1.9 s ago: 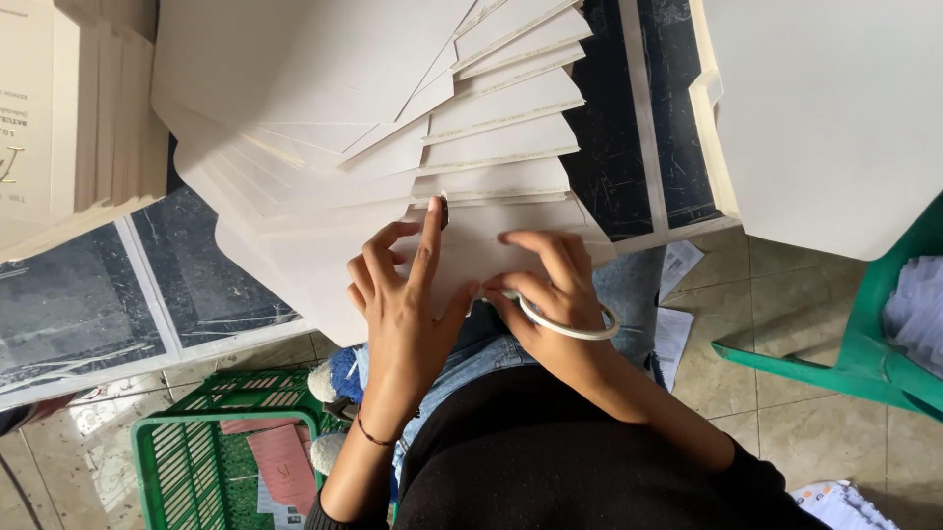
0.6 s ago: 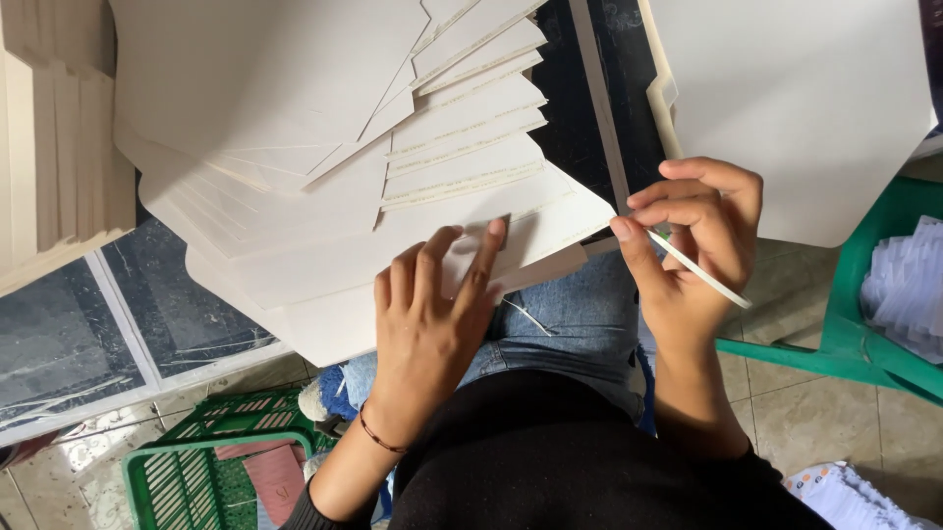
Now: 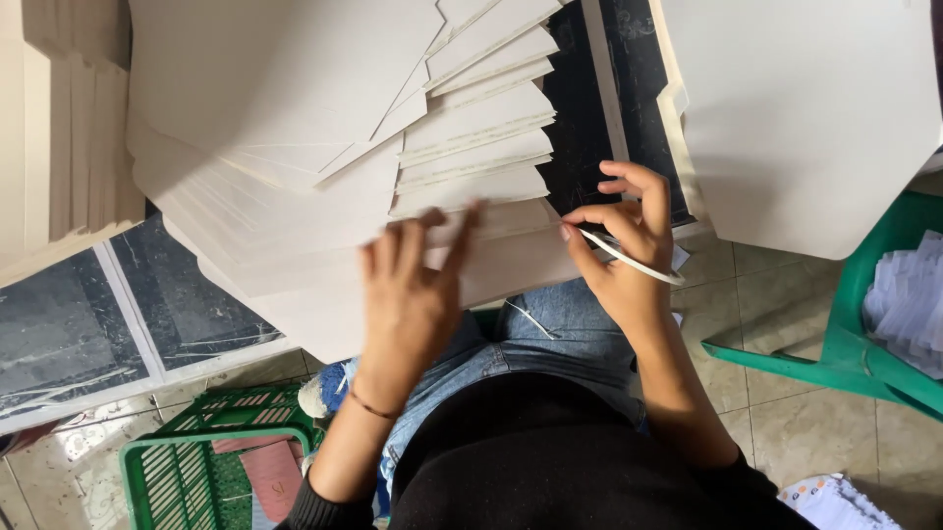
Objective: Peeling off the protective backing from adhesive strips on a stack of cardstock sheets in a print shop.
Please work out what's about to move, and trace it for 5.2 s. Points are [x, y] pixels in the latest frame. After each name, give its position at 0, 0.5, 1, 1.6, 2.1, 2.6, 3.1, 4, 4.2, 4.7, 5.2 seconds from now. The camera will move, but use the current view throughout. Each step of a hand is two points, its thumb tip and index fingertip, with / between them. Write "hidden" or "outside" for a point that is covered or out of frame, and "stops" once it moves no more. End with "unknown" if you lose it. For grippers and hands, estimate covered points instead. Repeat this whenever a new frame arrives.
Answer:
thin white adhesive tape roll: [631, 258] [614, 299] [518, 308] [653, 273] [650, 290] [569, 326] [587, 316] [689, 286] [677, 279] [656, 317] [662, 302]
small dark cutting blade: [476, 215] [489, 207] [385, 207] [385, 216] [553, 250] [422, 223] [416, 234] [444, 214] [488, 228] [563, 238] [563, 237]
fanned stack of white cardstock sheets: [354, 165] [354, 171] [354, 171] [354, 171] [354, 171] [354, 171] [354, 171] [355, 177] [354, 175] [352, 186] [352, 186]
left hand: [439, 266]/[476, 211] [450, 242]/[490, 205] [427, 283]/[376, 198] [424, 277]/[381, 203] [507, 288]/[552, 247] [440, 295]/[416, 217] [455, 304]/[409, 226] [389, 283]/[443, 207] [446, 279]/[489, 224] [523, 268]/[565, 232] [528, 268]/[567, 238]
right hand: [566, 222]/[571, 220] [544, 260]/[550, 250] [440, 280]/[445, 276] [571, 241]/[593, 245] [582, 249]/[590, 250] [496, 305]/[499, 299] [511, 286]/[526, 283] [593, 247]/[596, 230] [587, 237]/[595, 229] [583, 268]/[584, 271] [591, 254]/[592, 255]

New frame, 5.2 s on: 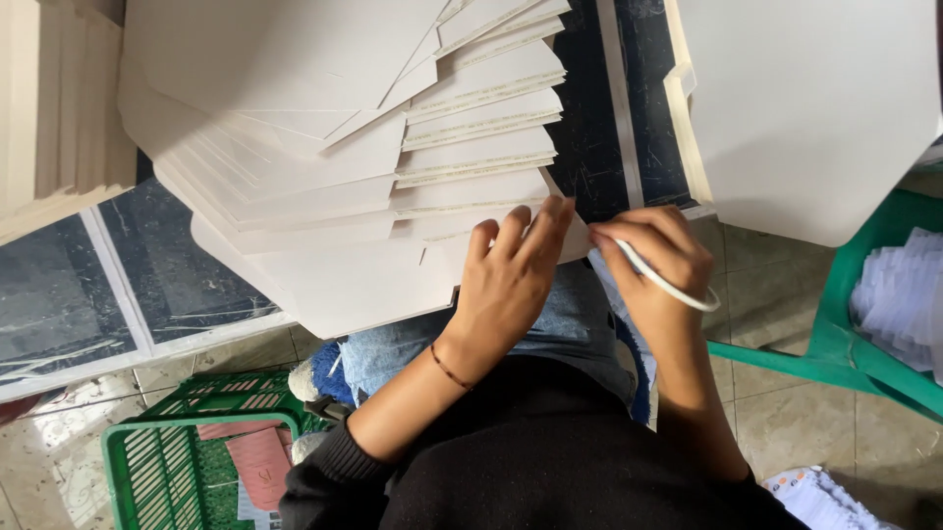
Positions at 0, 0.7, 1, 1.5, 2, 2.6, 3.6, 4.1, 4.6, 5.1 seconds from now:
thin white adhesive tape roll: [667, 275] [563, 301] [603, 292] [676, 266] [656, 253] [609, 295] [671, 262] [689, 263] [689, 254] [648, 236]
small dark cutting blade: [569, 211] [418, 210] [418, 209] [521, 200] [455, 169] [494, 199] [470, 209] [458, 189] [472, 194] [452, 186]
left hand: [532, 243]/[573, 211] [445, 282]/[409, 200] [458, 279]/[412, 200] [530, 273]/[519, 190] [408, 226]/[458, 163] [458, 249]/[492, 195] [478, 266]/[468, 199] [400, 268]/[455, 180] [464, 263]/[473, 184] [414, 221]/[451, 176]
right hand: [596, 228]/[598, 228] [478, 277]/[487, 272] [532, 255]/[546, 238] [603, 230]/[628, 238] [591, 213]/[602, 219] [543, 260]/[551, 253] [594, 228]/[615, 234] [601, 213]/[625, 225] [596, 211]/[620, 222] [569, 205]/[590, 216]

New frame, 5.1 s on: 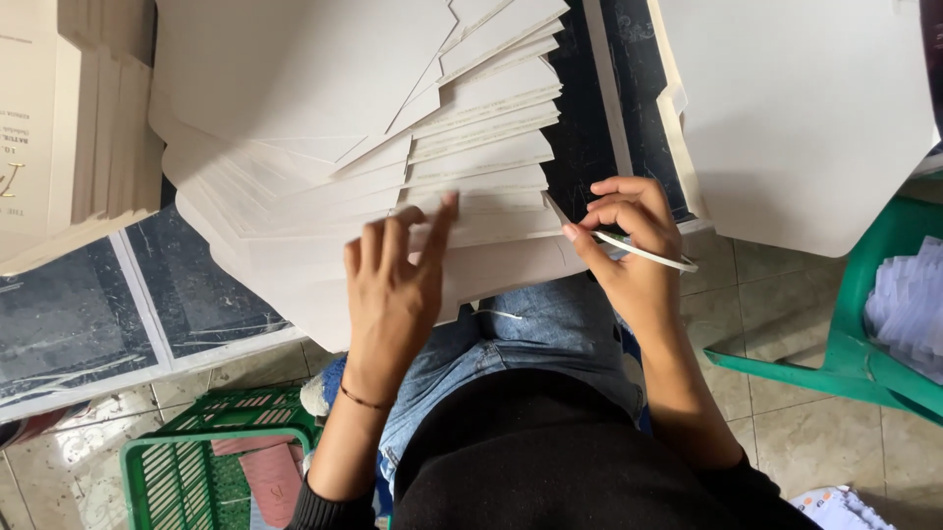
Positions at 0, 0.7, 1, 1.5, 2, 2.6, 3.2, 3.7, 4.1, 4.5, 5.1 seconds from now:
thin white adhesive tape roll: [644, 250] [634, 289] [585, 306] [508, 303] [642, 288] [644, 289] [645, 257] [621, 298] [541, 317] [664, 281] [693, 281]
small dark cutting blade: [454, 206] [556, 223] [436, 195] [382, 210] [400, 208] [489, 212] [525, 228] [518, 209] [421, 228] [428, 232] [465, 217]
left hand: [418, 239]/[452, 197] [525, 253]/[555, 219] [418, 249]/[433, 191] [419, 284]/[374, 203] [429, 280]/[394, 199] [495, 269]/[486, 203] [487, 269]/[524, 221] [486, 257]/[515, 207] [451, 300]/[414, 222] [455, 298]/[421, 222] [416, 293]/[463, 212]
right hand: [566, 222]/[587, 232] [563, 241]/[574, 248] [517, 278]/[522, 269] [434, 284]/[439, 277] [568, 251]/[590, 260] [572, 246]/[594, 260] [581, 220]/[583, 201] [556, 260]/[562, 252] [464, 293]/[472, 291] [588, 249]/[607, 252] [603, 235]/[634, 246]

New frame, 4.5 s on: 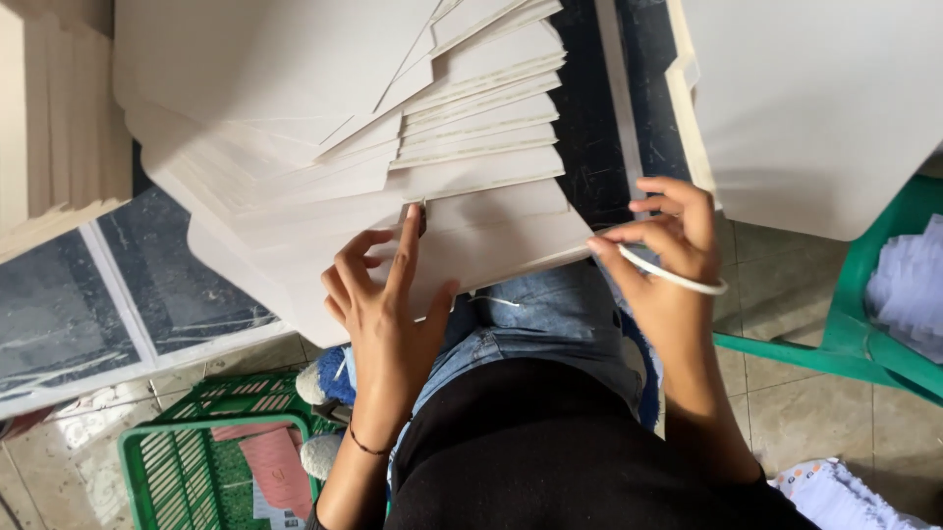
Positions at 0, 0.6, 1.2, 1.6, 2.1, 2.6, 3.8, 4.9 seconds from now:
thin white adhesive tape roll: [672, 269] [704, 271] [646, 270] [581, 293] [546, 302] [670, 259] [585, 297] [673, 269]
small dark cutting blade: [421, 219] [460, 203] [560, 219] [430, 193] [413, 207] [517, 195] [432, 192] [530, 217]
left hand: [452, 288]/[413, 209] [410, 284]/[458, 198] [524, 254]/[560, 215] [430, 262]/[425, 188] [443, 274]/[406, 200] [514, 255]/[514, 186] [428, 251]/[429, 185] [530, 276]/[529, 206]
right hand: [591, 235]/[612, 239] [609, 221]/[641, 234] [582, 220]/[589, 223] [510, 263]/[513, 262] [473, 266]/[479, 260] [590, 228]/[612, 229] [511, 261]/[514, 255] [589, 233]/[615, 237]

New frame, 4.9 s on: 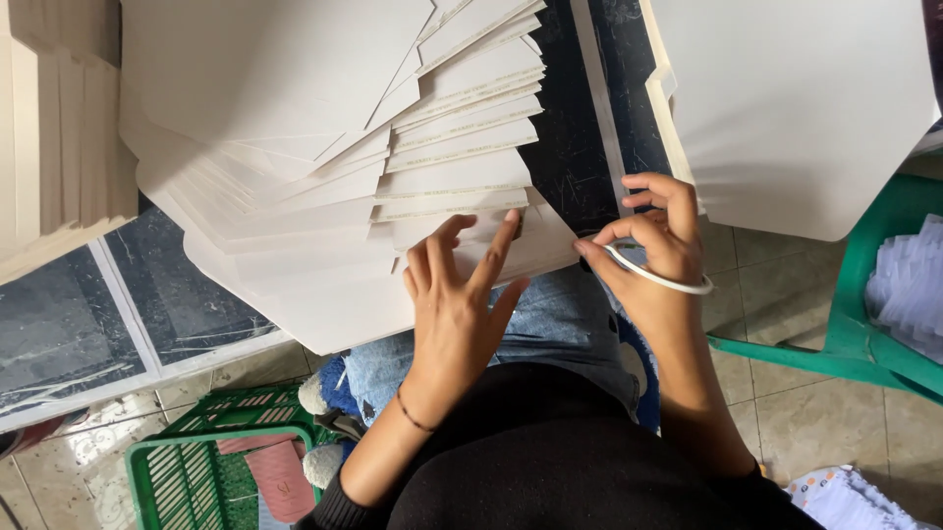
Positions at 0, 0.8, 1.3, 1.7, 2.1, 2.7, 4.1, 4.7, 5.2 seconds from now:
thin white adhesive tape roll: [657, 271] [634, 267] [566, 302] [528, 306] [662, 266] [672, 273] [530, 309] [651, 268] [678, 265]
small dark cutting blade: [517, 224] [536, 226] [406, 198] [405, 215] [440, 225] [457, 205] [409, 216] [508, 209] [419, 186]
left hand: [520, 281]/[514, 213] [503, 261]/[532, 223] [423, 270]/[395, 191] [442, 286]/[395, 209] [458, 284]/[433, 218] [398, 245]/[446, 205] [436, 286]/[399, 212] [507, 272]/[502, 202] [357, 244]/[411, 182]
right hand: [576, 238]/[600, 242] [574, 226]/[572, 223] [495, 277]/[498, 273] [460, 283]/[463, 283] [586, 235]/[605, 238] [592, 218]/[616, 229] [461, 278]/[466, 273] [576, 238]/[602, 242] [588, 216]/[594, 201]

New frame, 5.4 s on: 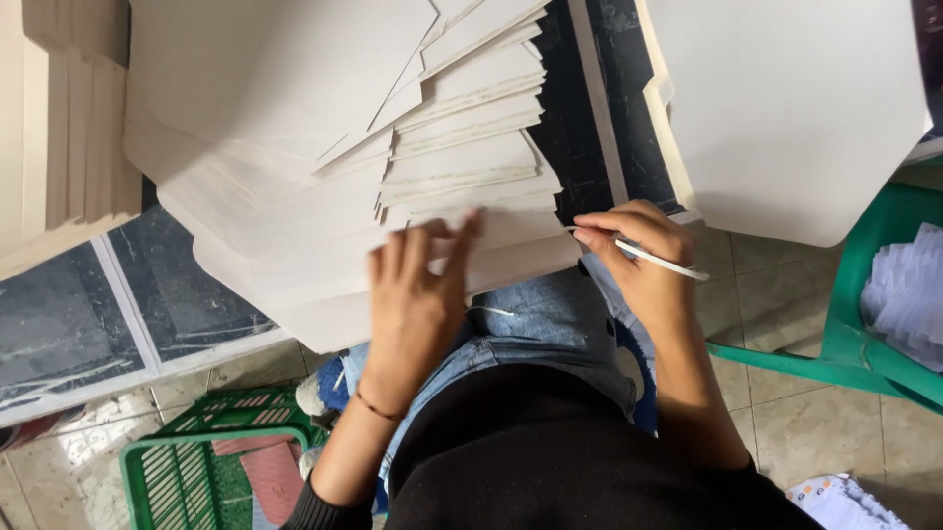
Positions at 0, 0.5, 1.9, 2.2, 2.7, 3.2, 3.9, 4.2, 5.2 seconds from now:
thin white adhesive tape roll: [660, 259] [642, 309] [661, 278] [668, 284] [640, 266] [623, 289] [545, 317] [533, 321] [676, 280]
small dark cutting blade: [477, 222] [551, 225] [496, 210] [440, 197] [540, 226] [504, 235] [403, 220] [415, 223] [460, 215]
left hand: [445, 262]/[475, 217] [516, 253]/[553, 221] [516, 291]/[491, 202] [390, 243]/[429, 190] [502, 258]/[539, 222] [454, 262]/[501, 230] [425, 287]/[393, 213] [443, 293]/[405, 217] [403, 280]/[458, 212]
right hand: [576, 226]/[580, 221] [570, 258]/[575, 254] [590, 242]/[608, 248] [589, 227]/[608, 239] [577, 226]/[579, 223] [570, 233]/[574, 236] [472, 295]/[476, 292] [458, 290]/[463, 286] [591, 230]/[621, 242]

